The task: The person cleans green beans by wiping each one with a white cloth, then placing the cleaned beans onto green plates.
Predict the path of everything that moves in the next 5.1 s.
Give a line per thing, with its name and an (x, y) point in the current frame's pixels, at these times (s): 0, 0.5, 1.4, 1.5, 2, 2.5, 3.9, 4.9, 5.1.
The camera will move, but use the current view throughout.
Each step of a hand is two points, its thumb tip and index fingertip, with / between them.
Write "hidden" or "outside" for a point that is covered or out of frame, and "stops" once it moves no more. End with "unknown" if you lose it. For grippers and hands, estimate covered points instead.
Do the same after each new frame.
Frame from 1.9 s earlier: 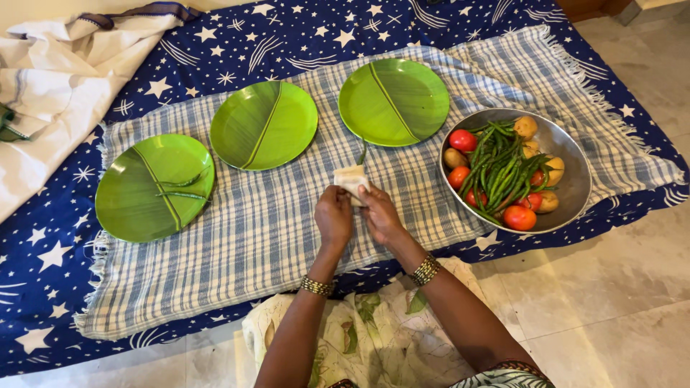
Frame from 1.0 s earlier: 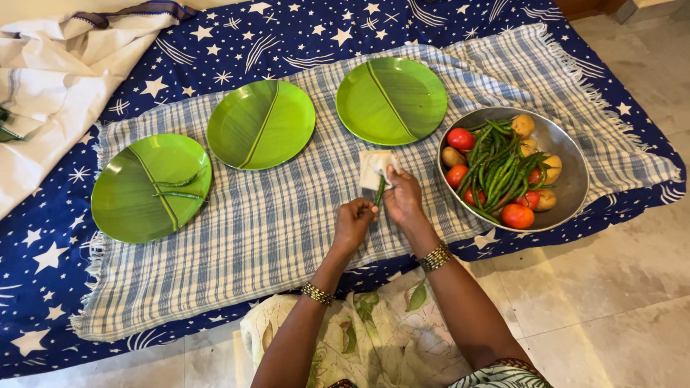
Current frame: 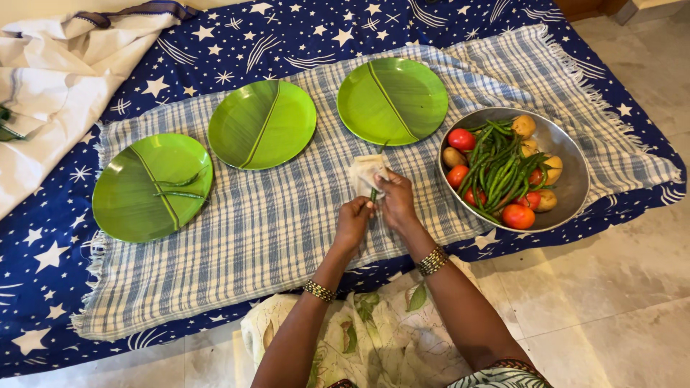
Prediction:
small folded white cloth: (368, 172) (389, 162) (375, 171) (386, 167) (354, 176) (388, 163) (415, 152) (340, 179) (337, 180)
long green bean: (377, 175) (387, 187) (379, 189) (386, 188) (363, 158) (386, 187) (369, 189) (344, 149) (345, 148)
left hand: (372, 204)/(377, 210) (379, 208)/(383, 216) (373, 205)/(370, 210) (379, 209)/(374, 214) (357, 195)/(361, 199) (377, 207)/(378, 213) (355, 205)/(349, 211) (356, 200)/(353, 183) (351, 199)/(349, 181)
right hand: (377, 175)/(368, 173) (399, 157)/(393, 156) (386, 174)/(381, 170) (393, 165)/(390, 159) (360, 186)/(355, 184) (395, 163)/(394, 158) (424, 150)/(422, 142) (343, 203)/(335, 191) (347, 204)/(335, 196)

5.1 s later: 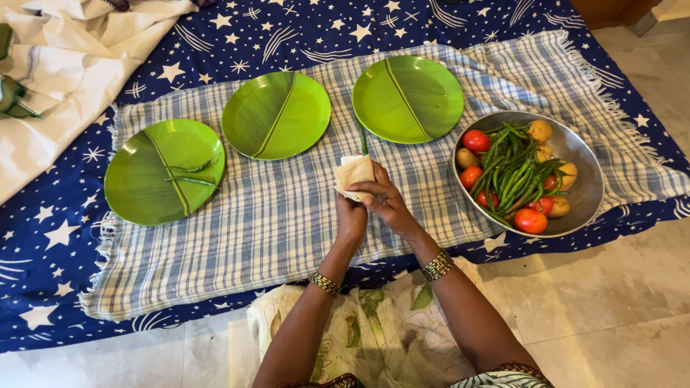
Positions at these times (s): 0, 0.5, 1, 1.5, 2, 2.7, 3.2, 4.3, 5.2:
small folded white cloth: (355, 176) (374, 177) (390, 177) (386, 174) (410, 169) (410, 170) (405, 172) (383, 178) (357, 182)
long green bean: (363, 144) (381, 161) (398, 175) (386, 188) (403, 201) (179, 163) (167, 185) (173, 176) (173, 176)
left hand: (365, 196)/(364, 178) (363, 190)/(365, 192) (378, 210)/(382, 195) (376, 202)/(376, 199) (388, 218)/(386, 219) (203, 182)/(202, 181) (180, 196)/(175, 200) (481, 181)/(478, 166) (350, 191)/(350, 181)
right hand: (364, 201)/(352, 192) (388, 180)/(377, 178) (403, 173)/(388, 172) (402, 168)/(388, 169) (428, 161)/(413, 160) (427, 157)/(412, 158) (420, 157)/(405, 160) (403, 170)/(384, 171) (358, 192)/(352, 179)

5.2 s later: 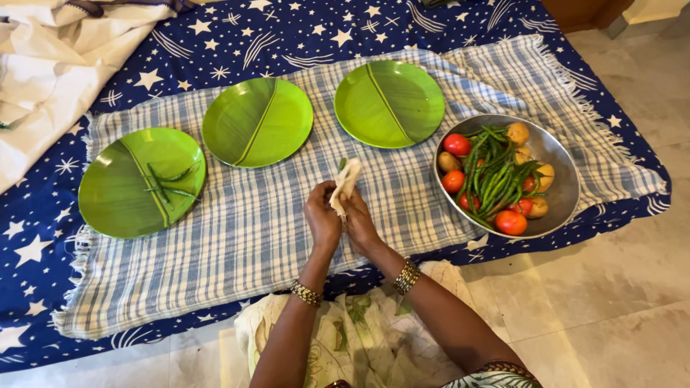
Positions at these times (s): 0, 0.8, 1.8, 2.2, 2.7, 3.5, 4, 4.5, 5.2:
small folded white cloth: (345, 185) (366, 187) (367, 187) (347, 187) (374, 182) (366, 184) (354, 189) (355, 191) (371, 178)
dark green bean: (341, 172) (361, 180) (364, 187) hidden hidden hidden (356, 175) (348, 174) (306, 167)
left hand: (338, 194)/(337, 185) (343, 195)/(344, 187) (364, 209)/(364, 203) (355, 206)/(357, 200) (374, 209)/(372, 201) (363, 208)/(362, 200) (352, 204)/(358, 201) (331, 183)/(322, 174) (300, 179)/(300, 173)
right hand: (346, 196)/(340, 183) (391, 162)/(357, 166) (381, 171)/(362, 177) (353, 183)/(344, 178) (384, 167)/(366, 171) (377, 171)/(364, 175) (356, 182)/(349, 181) (356, 186)/(356, 182) (376, 169)/(371, 168)

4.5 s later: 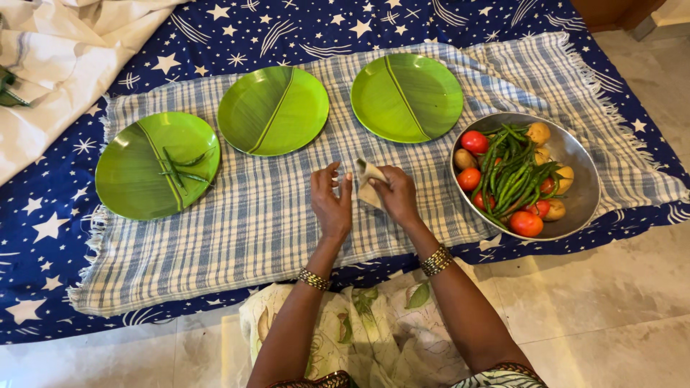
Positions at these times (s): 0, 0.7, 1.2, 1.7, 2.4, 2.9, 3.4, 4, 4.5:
small folded white cloth: (369, 183) (385, 171) (381, 172) (383, 177) (378, 182) (417, 167) (403, 172) (381, 180) (383, 179)
dark green bean: (361, 166) (319, 157) (383, 170) (377, 170) (383, 171) (365, 178) (196, 160) stops
left hand: (345, 174)/(337, 165) (314, 169)/(314, 163) (362, 182)/(362, 177) (364, 184)/(363, 182) (373, 195)/(373, 189) (360, 192)/(357, 196) (241, 155)/(227, 156) (508, 193)/(494, 189) (494, 182)/(487, 182)
right hand: (370, 178)/(370, 175) (392, 162)/(386, 161) (413, 161)/(374, 156) (410, 161)/(362, 155) (393, 171)/(374, 168) (434, 159)/(418, 153) (422, 161)/(400, 157) (401, 166)/(377, 163) (405, 164)/(382, 161)

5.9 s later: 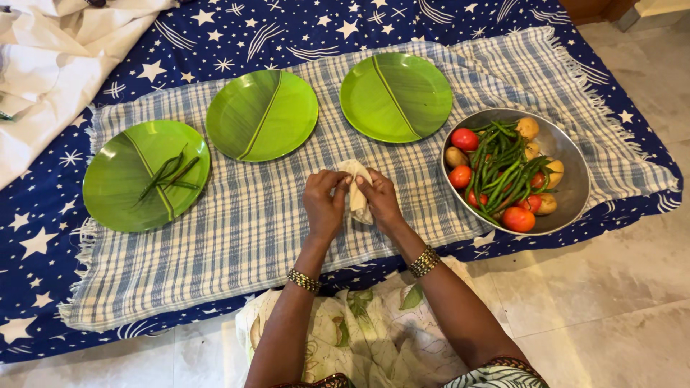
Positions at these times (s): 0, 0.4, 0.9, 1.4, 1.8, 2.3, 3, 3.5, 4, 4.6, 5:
small folded white cloth: (357, 189) (351, 202) (377, 179) (374, 178) (365, 185) (348, 165) (359, 171) (360, 170) (357, 181) (376, 179) (379, 183)
slender green bean: (347, 181) (325, 182) (332, 160) (386, 180) (368, 182) (341, 165) (360, 167) (367, 167) hidden hidden hidden
left hand: (347, 178)/(346, 177) (308, 164)/(309, 171) (315, 173)/(317, 176) (376, 194)/(372, 194) (348, 184)/(347, 185) (325, 182)/(325, 182) (345, 182)/(345, 184) (364, 186)/(358, 188) (366, 195)/(358, 179) (383, 198)/(381, 192) (381, 202)/(383, 195)
right hand: (359, 176)/(350, 174) (347, 190)/(340, 192) (407, 162)/(361, 159) (408, 164)/(364, 161) (395, 166)/(359, 169) (410, 170)/(365, 162) (370, 183)/(351, 178) (408, 180)/(364, 169) (364, 184)/(362, 159) (389, 179)/(380, 172) (395, 171)/(381, 172)

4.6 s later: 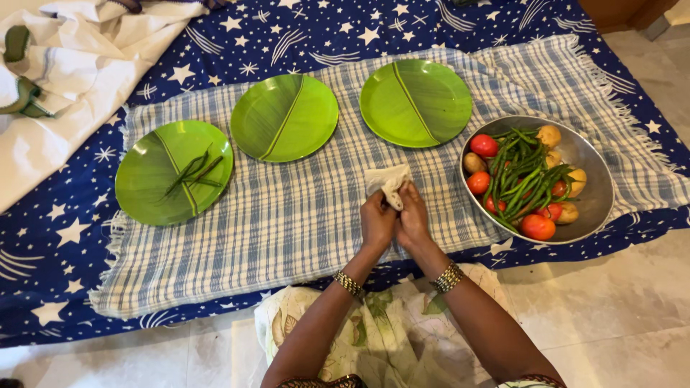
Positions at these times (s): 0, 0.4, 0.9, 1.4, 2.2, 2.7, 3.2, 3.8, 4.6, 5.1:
small folded white cloth: (389, 183) (393, 188) (385, 183) (393, 179) (388, 171) (376, 184) (384, 173) (366, 175) (387, 172) (384, 179)
slender green bean: hidden hidden hidden (395, 203) (190, 168) stops
green bean: hidden hidden hidden hidden hidden hidden (466, 175) (377, 156) (388, 189) hidden
left hand: (396, 202)/(394, 196) (394, 206)/(396, 199) (389, 204)/(390, 204) (391, 211)/(389, 218) (399, 176)/(400, 163) (515, 187)/(506, 175) (468, 175)/(463, 172) (374, 189)/(368, 181) (384, 199)/(381, 194) (392, 205)/(392, 197)
right hand: (403, 183)/(393, 177) (408, 175)/(394, 177) (397, 170)/(386, 171) (406, 172)/(396, 169) (396, 179)/(384, 177) (390, 176)/(381, 179) (409, 174)/(392, 171) (386, 174)/(367, 166) (404, 165)/(393, 163) (395, 169)/(385, 170)

